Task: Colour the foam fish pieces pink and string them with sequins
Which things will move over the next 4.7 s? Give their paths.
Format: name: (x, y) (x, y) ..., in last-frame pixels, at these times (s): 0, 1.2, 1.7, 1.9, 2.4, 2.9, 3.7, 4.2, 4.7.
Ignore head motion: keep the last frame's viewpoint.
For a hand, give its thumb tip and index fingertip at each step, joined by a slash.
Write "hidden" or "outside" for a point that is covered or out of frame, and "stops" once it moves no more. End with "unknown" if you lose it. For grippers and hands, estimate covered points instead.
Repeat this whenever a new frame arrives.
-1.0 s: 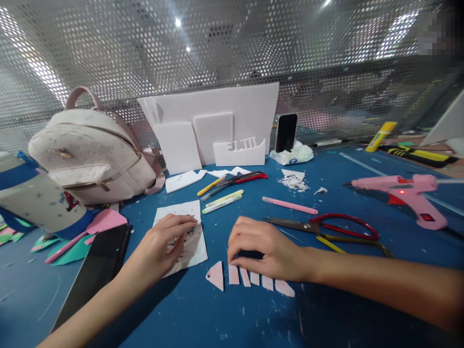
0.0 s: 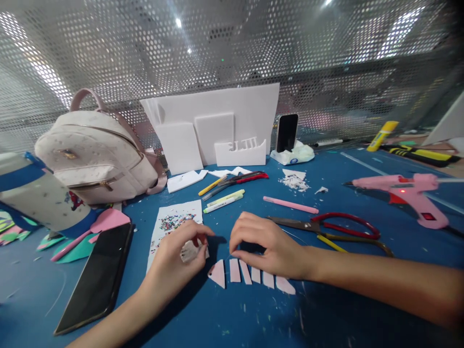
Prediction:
needle with pink thread: hidden (228, 258) (228, 258) (228, 258) hidden hidden hidden hidden (238, 236)
left hand: (201, 245)/(213, 239) (219, 264)/(222, 252) (218, 263)/(223, 249) (218, 263)/(222, 250) (220, 262)/(223, 248) (226, 263)/(227, 245) (222, 262)/(227, 248) (224, 273)/(250, 274) (208, 224)/(220, 212)
right hand: (233, 253)/(235, 256) (235, 254)/(236, 258) (234, 254)/(237, 258) (235, 254)/(237, 258) (234, 258)/(237, 263) (232, 262)/(235, 263) (233, 254)/(234, 256) (236, 237)/(236, 241) (240, 214)/(230, 222)

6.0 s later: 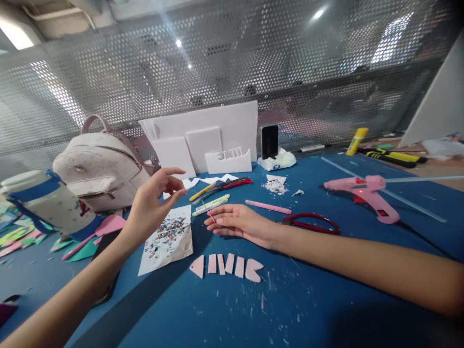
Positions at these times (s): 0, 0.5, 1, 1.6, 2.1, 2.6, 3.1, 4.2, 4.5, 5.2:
needle with pink thread: (208, 215) (227, 224) (223, 221) (216, 215) (218, 217) (221, 217) (223, 217) (221, 237) (221, 238) (212, 236)
left hand: (185, 190)/(185, 175) (204, 198)/(210, 181) (177, 208)/(181, 198) (158, 234)/(159, 237) (157, 236)/(156, 237) (154, 235)/(154, 236) (158, 232)/(159, 233) (162, 229)/(163, 231) (170, 229)/(172, 232) (200, 234)/(202, 236)
right hand: (214, 221)/(208, 216) (214, 203)/(213, 205) (213, 204)/(220, 206) (216, 197)/(223, 200) (216, 197)/(223, 201) (215, 197)/(224, 200) (215, 197)/(223, 201) (211, 222)/(217, 225) (211, 224)/(217, 227) (221, 237)/(222, 239)

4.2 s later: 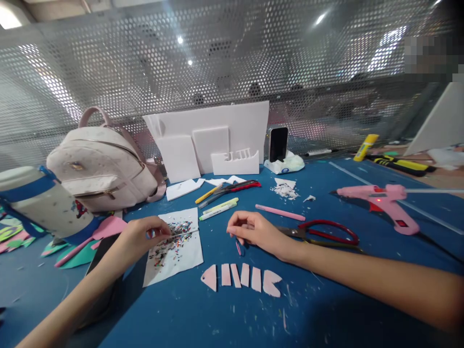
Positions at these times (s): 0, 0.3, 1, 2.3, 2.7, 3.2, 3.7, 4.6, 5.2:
needle with pink thread: (238, 246) (237, 247) (228, 245) (227, 247) (228, 255) hidden hidden hidden hidden
left hand: (170, 234)/(170, 236) (180, 235)/(181, 237) (214, 242)/(217, 244) (218, 244)/(221, 249) (223, 253)/(227, 255) (223, 257)/(227, 262) (220, 262)/(229, 267) (182, 212)/(188, 219) (183, 232)/(186, 235)
right hand: (227, 230)/(231, 232) (227, 231)/(231, 235) (238, 246)/(240, 249) (234, 246)/(238, 252) (233, 255)/(236, 258) (233, 254)/(232, 254) (230, 247)/(227, 252) (231, 247)/(233, 251) (231, 247)/(233, 251)

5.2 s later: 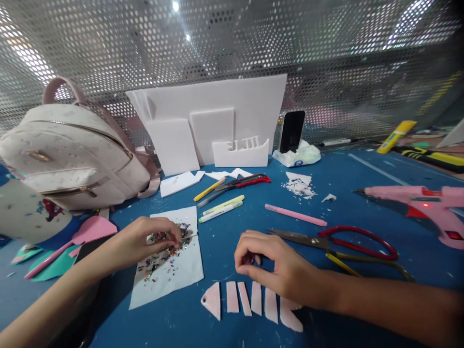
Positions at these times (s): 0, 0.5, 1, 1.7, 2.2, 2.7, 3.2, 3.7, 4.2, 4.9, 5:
left hand: (178, 242)/(181, 245) (179, 247)/(187, 238) (178, 241)/(187, 236) (212, 273)/(210, 252) (208, 268)/(208, 251) (210, 272)/(210, 253) (233, 293)/(221, 286) (231, 298)/(227, 293) (227, 297)/(233, 306) (230, 280)/(233, 298) (228, 280)/(231, 303)
right hand: (239, 267)/(242, 273) (239, 267)/(241, 274) (239, 265)/(241, 272) (242, 268)/(246, 276) (243, 268)/(247, 275) (242, 269)/(246, 275) (236, 291)/(233, 291) (242, 287)/(241, 291) (245, 270)/(238, 275) (244, 273)/(237, 281) (244, 272)/(234, 280)

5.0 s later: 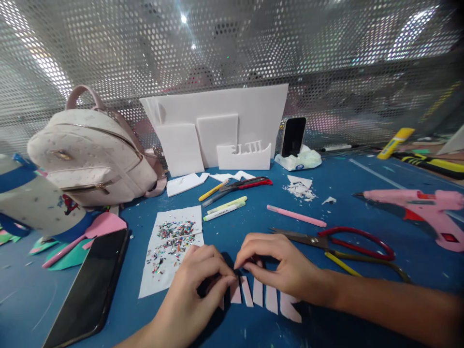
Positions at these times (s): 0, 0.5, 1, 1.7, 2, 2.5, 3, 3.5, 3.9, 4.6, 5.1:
left hand: (232, 272)/(234, 292) (228, 280)/(236, 302) (171, 236)/(172, 240) (164, 240)/(164, 244) (165, 239)/(162, 244) (199, 248)/(198, 253) (216, 263)/(216, 269) (220, 265)/(220, 273) (217, 266)/(217, 272) (218, 267)/(218, 271) (218, 268)/(221, 275)
right hand: (246, 264)/(238, 271) (242, 271)/(238, 277) (241, 266)/(242, 274) (241, 267)/(243, 274) (241, 266)/(243, 273) (242, 265)/(245, 271) (248, 258)/(253, 266) stops

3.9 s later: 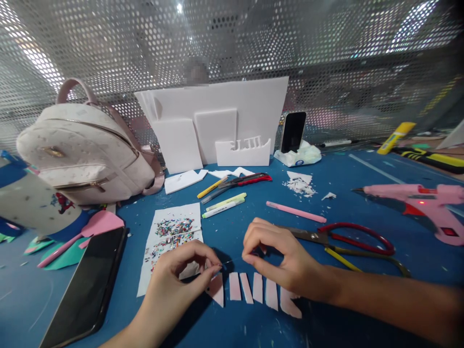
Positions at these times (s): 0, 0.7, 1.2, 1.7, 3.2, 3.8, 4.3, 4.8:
left hand: (217, 264)/(217, 270) (217, 264)/(218, 269) (217, 265)/(220, 273) (217, 263)/(217, 269) (229, 283)/(235, 295) (226, 296)/(245, 306) (185, 236)/(192, 242) (168, 240)/(171, 245)
right hand: (247, 254)/(252, 262) (247, 254)/(251, 263) (248, 254)/(254, 262) (249, 254)/(253, 262) (238, 288)/(239, 287) (242, 275)/(238, 280) (240, 261)/(240, 267) (239, 258)/(241, 265)

